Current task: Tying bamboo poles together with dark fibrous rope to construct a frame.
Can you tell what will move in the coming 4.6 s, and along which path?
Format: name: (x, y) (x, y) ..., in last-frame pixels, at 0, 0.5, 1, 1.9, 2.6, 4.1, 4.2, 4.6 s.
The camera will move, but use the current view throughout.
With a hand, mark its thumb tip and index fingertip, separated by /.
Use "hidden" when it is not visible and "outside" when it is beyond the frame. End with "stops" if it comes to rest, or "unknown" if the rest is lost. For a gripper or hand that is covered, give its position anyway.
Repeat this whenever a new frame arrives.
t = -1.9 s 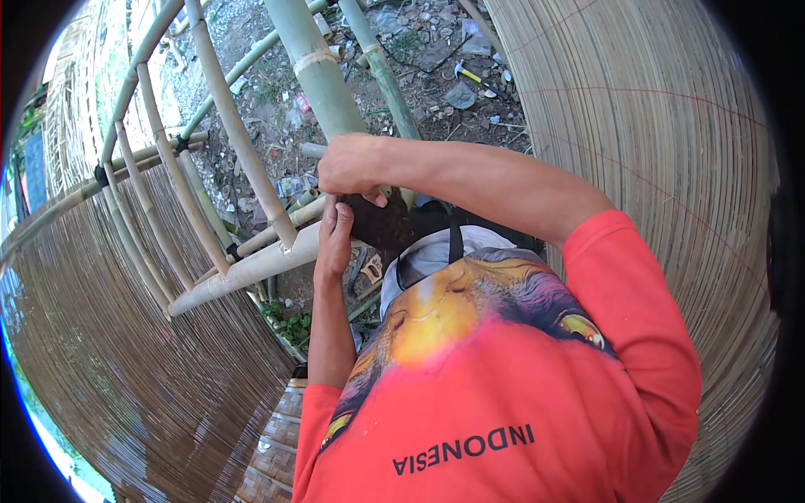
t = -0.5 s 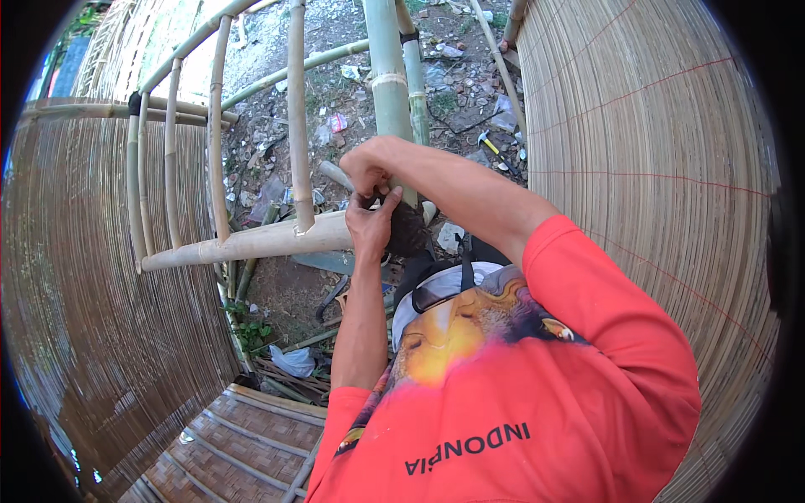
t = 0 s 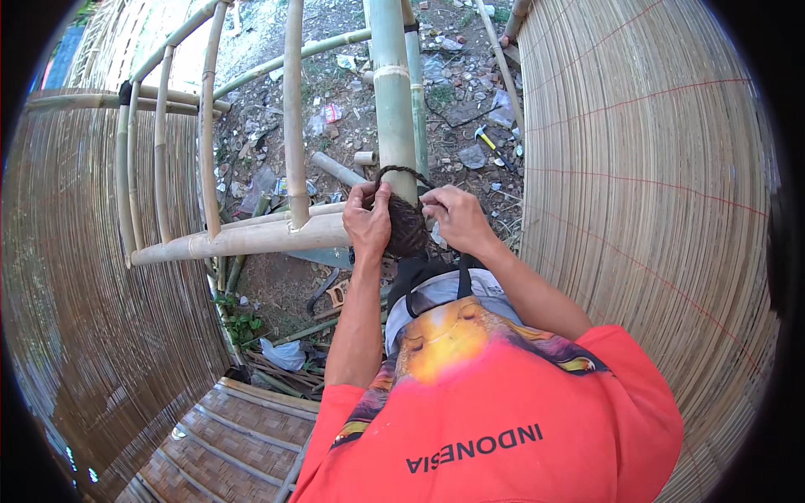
dark fibrous rope: (402, 211) (402, 216) (406, 216) (386, 133) (379, 237) outside outside (355, 87)
right hand: (427, 206)/(425, 198) (404, 251)/(422, 219) (411, 248)/(418, 219) (320, 105)/(341, 84) (484, 263)/(498, 243) unknown

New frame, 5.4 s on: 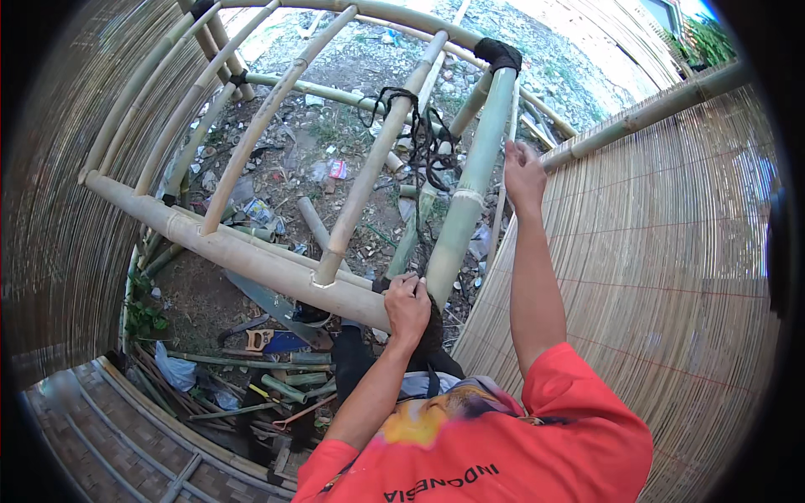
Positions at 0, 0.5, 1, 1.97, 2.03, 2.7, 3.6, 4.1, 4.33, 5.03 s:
dark fibrous rope: (420, 157) (411, 274) (408, 316) (424, 326) (425, 325) (419, 330) (409, 323) stops
left hand: (425, 281)/(421, 277) (413, 289)/(408, 283) (402, 280)/(390, 274) (418, 269)/(409, 265) (419, 271)/(411, 263) (413, 378)/(418, 370) (374, 358)/(374, 350) (386, 349)/(386, 349) (393, 355)/(394, 358) (377, 352)/(374, 350)
right hand: (513, 146)/(522, 148) (391, 247)/(385, 234) (419, 316)/(422, 309) (439, 345)/(430, 340) (440, 346)/(433, 339) (431, 345)/(433, 334) (422, 333)/(440, 310) (430, 329)/(444, 311) (447, 333)/(457, 312) (434, 350)/(428, 341)

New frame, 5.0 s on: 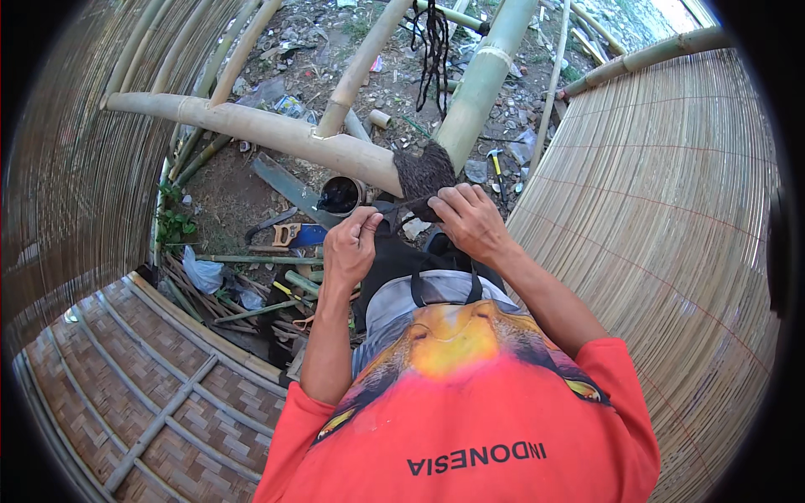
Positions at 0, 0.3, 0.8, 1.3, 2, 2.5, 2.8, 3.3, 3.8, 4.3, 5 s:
dark fibrous rope: (420, 182) (420, 181) (422, 174) (426, 176) (428, 183) (431, 180) (436, 179) (436, 179) (436, 178) stops
left hand: (376, 215)/(374, 213) (375, 207)/(373, 204) (381, 215)/(380, 213) (390, 215)/(389, 212) (385, 225)/(383, 220) (397, 205)/(396, 208) (399, 200)/(399, 194) (399, 204)/(401, 196) (397, 195)/(391, 189) (404, 191)/(398, 184) (424, 198)/(397, 175)
right hand: (445, 217)/(437, 203) (439, 213)/(434, 202) (428, 222)/(422, 206) (437, 219)/(427, 206) (439, 227)/(440, 203) (441, 227)/(440, 202) (442, 226)/(439, 202) (438, 219)/(436, 211) (439, 218)/(440, 211) (438, 215)/(437, 209) (443, 144)/(447, 127)

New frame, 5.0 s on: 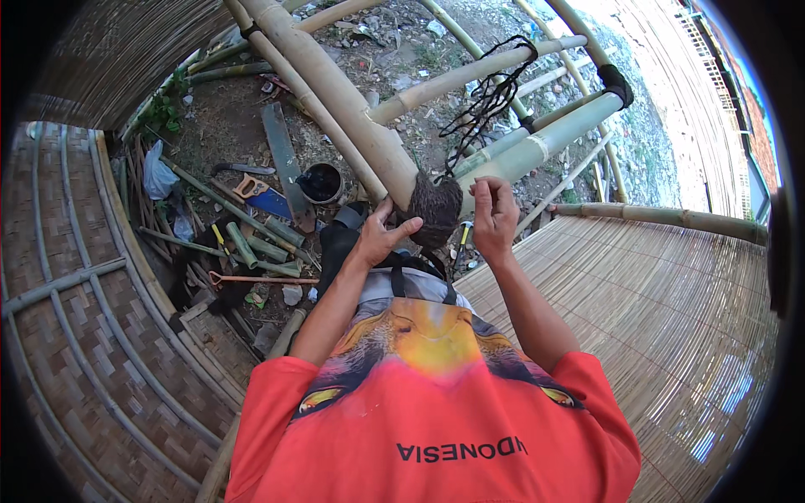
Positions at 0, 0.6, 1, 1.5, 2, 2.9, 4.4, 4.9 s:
dark fibrous rope: (435, 207) (451, 221) (458, 227) (448, 150) (403, 240) (355, 258) (431, 238) (447, 221)
left hand: (420, 223)/(402, 192) (429, 235)/(403, 203) (427, 238)/(403, 203) (422, 252)/(401, 223) (397, 265)/(379, 246) (371, 230)/(360, 221) (412, 255)/(396, 233) (426, 237)/(399, 199)
right hand: (466, 189)/(476, 179) (410, 200)/(395, 200) (429, 172)/(416, 156) (477, 150)/(470, 142) (568, 132)/(557, 120) (370, 315)/(379, 326) (548, 167)/(547, 159) (422, 186)/(421, 181)

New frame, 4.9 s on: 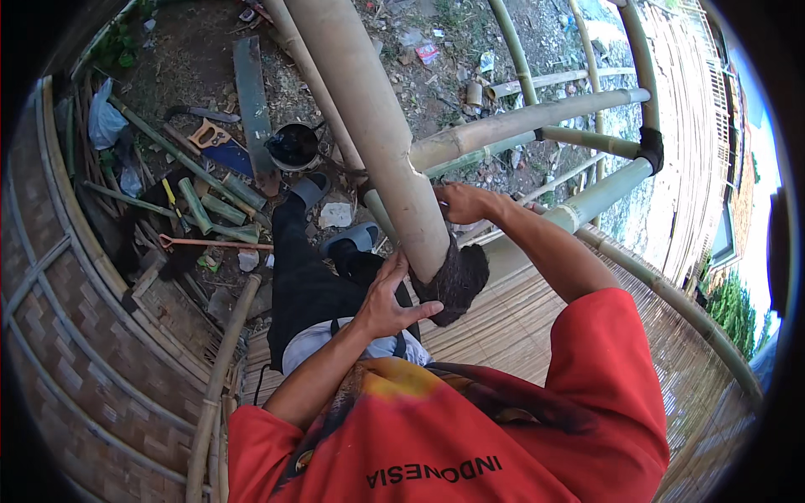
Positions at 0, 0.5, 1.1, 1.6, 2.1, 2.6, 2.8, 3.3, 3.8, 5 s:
dark fibrous rope: (455, 277) (453, 273) (459, 259) (454, 269) (451, 279) (450, 277) (431, 260) (521, 344) (431, 249) (438, 264)
left hand: (437, 307)/(410, 245) (439, 306)/(414, 242) (434, 298)/(419, 236) (429, 292)/(414, 233) (434, 265)/(422, 275) (424, 270)/(421, 271) (408, 265)/(404, 263) (422, 270)/(417, 277) (402, 240)/(396, 241) (405, 254)/(398, 248)
right hand: (430, 215)/(428, 204) (450, 244)/(474, 239) (435, 285)/(457, 255) (428, 309)/(446, 291) (404, 309)/(431, 289) (505, 231)/(501, 232) (429, 177)/(442, 189) (621, 410)/(623, 404) (340, 367)/(336, 378) (445, 338)/(453, 333)

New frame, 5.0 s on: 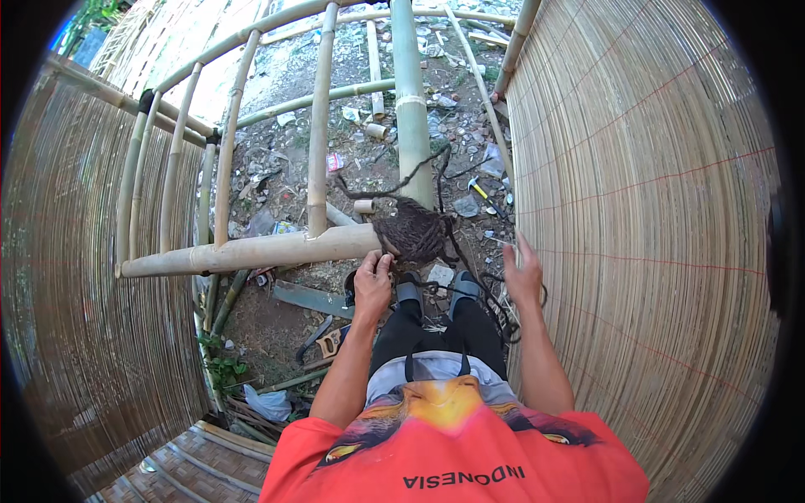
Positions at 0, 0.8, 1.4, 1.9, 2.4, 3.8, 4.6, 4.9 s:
dark fibrous rope: (415, 230) (411, 237) (412, 238) (413, 240) (415, 240) (397, 227) (381, 221) (379, 224)
left hand: (387, 255)/(388, 257) (378, 258)/(384, 262) (382, 256)/(387, 260) (389, 256)/(395, 259) (376, 231)/(362, 224) (386, 250)/(372, 200) (383, 254)/(370, 205) (376, 251)/(371, 205)
right hand: (503, 244)/(519, 231) (502, 281)/(512, 272) (415, 209)/(419, 193) (495, 293)/(517, 279) (414, 286)/(415, 291) (413, 268)/(414, 277) (398, 246)/(396, 250) (398, 255)/(399, 262)

